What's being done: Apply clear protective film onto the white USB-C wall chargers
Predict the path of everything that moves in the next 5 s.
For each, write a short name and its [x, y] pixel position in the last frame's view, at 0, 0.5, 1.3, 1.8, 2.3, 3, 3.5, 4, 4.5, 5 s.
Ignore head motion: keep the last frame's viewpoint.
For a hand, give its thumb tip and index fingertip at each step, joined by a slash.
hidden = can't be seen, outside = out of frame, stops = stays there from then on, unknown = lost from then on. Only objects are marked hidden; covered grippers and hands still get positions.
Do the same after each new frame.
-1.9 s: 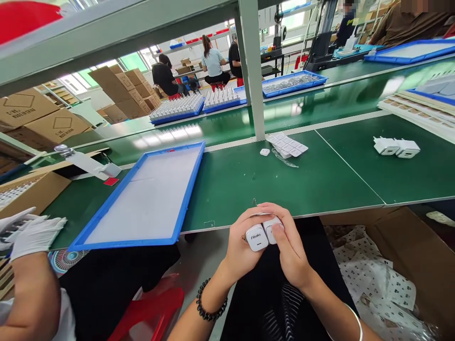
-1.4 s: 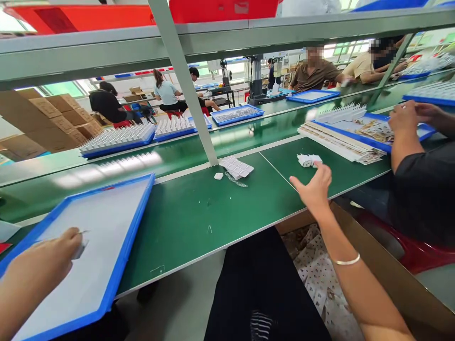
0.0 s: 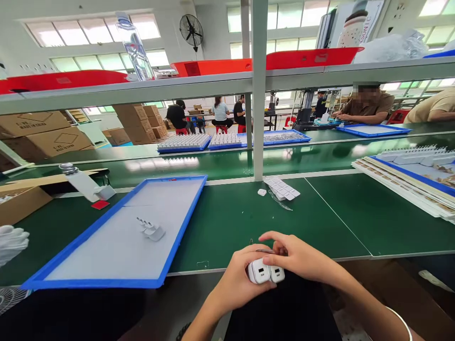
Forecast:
pair of white USB-C chargers: [266, 272] [261, 283] [253, 267] [255, 275] [258, 280] [260, 280] [260, 276] [271, 285] [259, 263] [258, 264]
small square protective film: hidden [255, 257] [275, 248] [268, 269] [269, 273] [269, 272] [269, 272] [282, 286] [269, 262] [265, 256]
small square protective film: hidden hidden hidden hidden hidden hidden hidden hidden [285, 248] [269, 274]
left hand: [278, 287]/[279, 264] [277, 312]/[276, 277] [265, 274]/[260, 252] [264, 275]/[262, 254] [261, 279]/[263, 259] [263, 280]/[266, 261] [276, 289]/[269, 261] [287, 306]/[283, 279] [273, 278]/[268, 255] [265, 267]/[264, 248]
right hand: [263, 260]/[260, 246] [255, 257]/[260, 270] [275, 249]/[271, 240] [269, 266]/[274, 278] [269, 269]/[278, 283] [268, 266]/[290, 288] [274, 261]/[285, 290] [267, 261]/[283, 269] [281, 239]/[282, 247] [271, 273]/[272, 270]

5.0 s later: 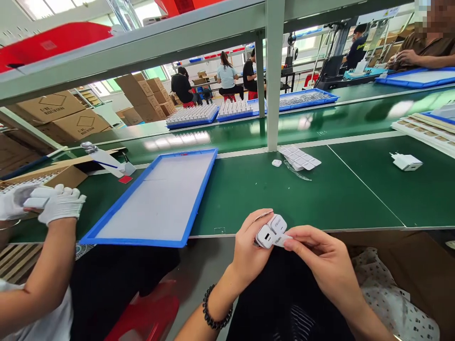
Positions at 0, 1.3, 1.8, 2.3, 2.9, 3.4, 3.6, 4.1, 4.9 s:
pair of white USB-C chargers: [271, 231] [272, 235] [272, 234] [273, 233] [237, 219] [177, 184] [177, 183] [179, 194] [179, 194]
white USB-C charger: [407, 163] [407, 163] [407, 163] [407, 163] [407, 163] [407, 163] [411, 155] [317, 191] [270, 250]
small square protective film: [278, 224] [278, 226] [279, 228] [280, 228] [244, 213] hidden hidden hidden hidden
small square protective film: [282, 241] [270, 244] [266, 242] [267, 241] [229, 224] hidden hidden hidden hidden
left hand: [278, 234]/[277, 217] [271, 236]/[274, 220] [275, 235]/[275, 219] [283, 240]/[274, 219] [244, 219]/[240, 203] [188, 183]/[185, 196] [194, 188]/[188, 197] [256, 219]/[259, 195] [295, 266]/[291, 252]
right hand: [285, 240]/[285, 238] [271, 239]/[286, 259] [268, 236]/[286, 235] [254, 239]/[276, 222] [281, 235]/[279, 212] [355, 184]/[365, 173] [392, 159]/[423, 150] [317, 191]/[327, 193] [277, 228]/[283, 234]

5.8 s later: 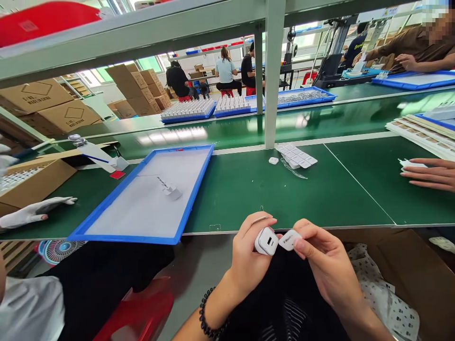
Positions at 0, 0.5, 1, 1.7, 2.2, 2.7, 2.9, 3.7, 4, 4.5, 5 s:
white USB-C charger: [266, 242] [267, 244] [268, 246] [267, 248] [277, 252] [175, 193] [175, 194] [176, 198] stops
white USB-C charger: [411, 166] [411, 166] [411, 166] [411, 166] [411, 166] [411, 166] [421, 161] [285, 244] [278, 245] [268, 233] [272, 237]
small square protective film: [289, 240] [275, 246] [273, 246] [268, 248] [277, 251] hidden hidden hidden hidden hidden hidden
small square protective film: hidden hidden hidden hidden hidden hidden hidden hidden [289, 221] [285, 233] [277, 240]
left hand: [274, 236]/[278, 223] [273, 237]/[278, 225] [275, 238]/[279, 226] [277, 240]/[281, 230] [288, 248]/[293, 239] [181, 191]/[178, 196] [171, 192]/[170, 204] [296, 262]/[300, 237] [293, 268]/[294, 242] [279, 238]/[279, 219] [274, 234]/[281, 220]
right hand: [291, 241]/[296, 249] [279, 246]/[288, 259] [274, 244]/[287, 258] [268, 245]/[291, 256] [253, 248]/[266, 232] [380, 170]/[411, 160] [398, 164]/[415, 163] [283, 229]/[292, 229] [287, 215]/[291, 226] [287, 235]/[288, 226] [281, 238]/[287, 252]

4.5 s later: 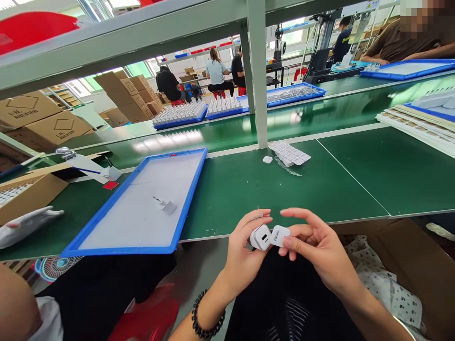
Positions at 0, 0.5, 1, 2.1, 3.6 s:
white USB-C charger: [260, 238] [264, 242] [266, 244] [273, 245] [242, 233]
small square protective film: [280, 236] [272, 243] [271, 243] [274, 245] [247, 230]
left hand: [275, 240]/[274, 222] [270, 236]/[276, 222] [269, 236]/[278, 222] [286, 243]/[287, 229] [271, 233]/[260, 212]
right hand: [282, 237]/[282, 228] [276, 240]/[283, 254] [275, 238]/[283, 255] [276, 224]/[273, 230] [273, 236]/[271, 243]

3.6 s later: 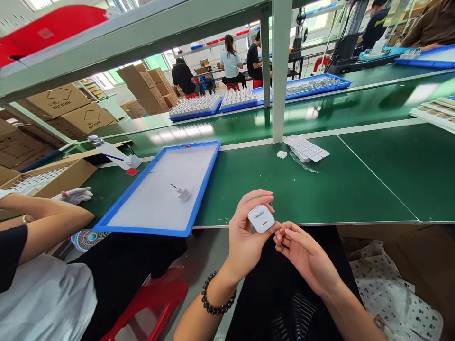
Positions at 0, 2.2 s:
left hand: [285, 224]/[276, 202] [347, 165]/[341, 155]
right hand: [285, 228]/[283, 235] [282, 205]/[280, 191]

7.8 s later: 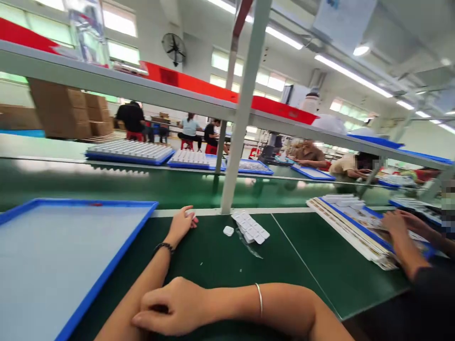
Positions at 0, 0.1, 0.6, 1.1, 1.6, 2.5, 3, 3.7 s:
left hand: [198, 211]/[198, 212] [199, 210]/[199, 214] [210, 214]/[205, 220] [209, 213]/[207, 220] [213, 215]/[214, 220] [217, 212]/[217, 215] stops

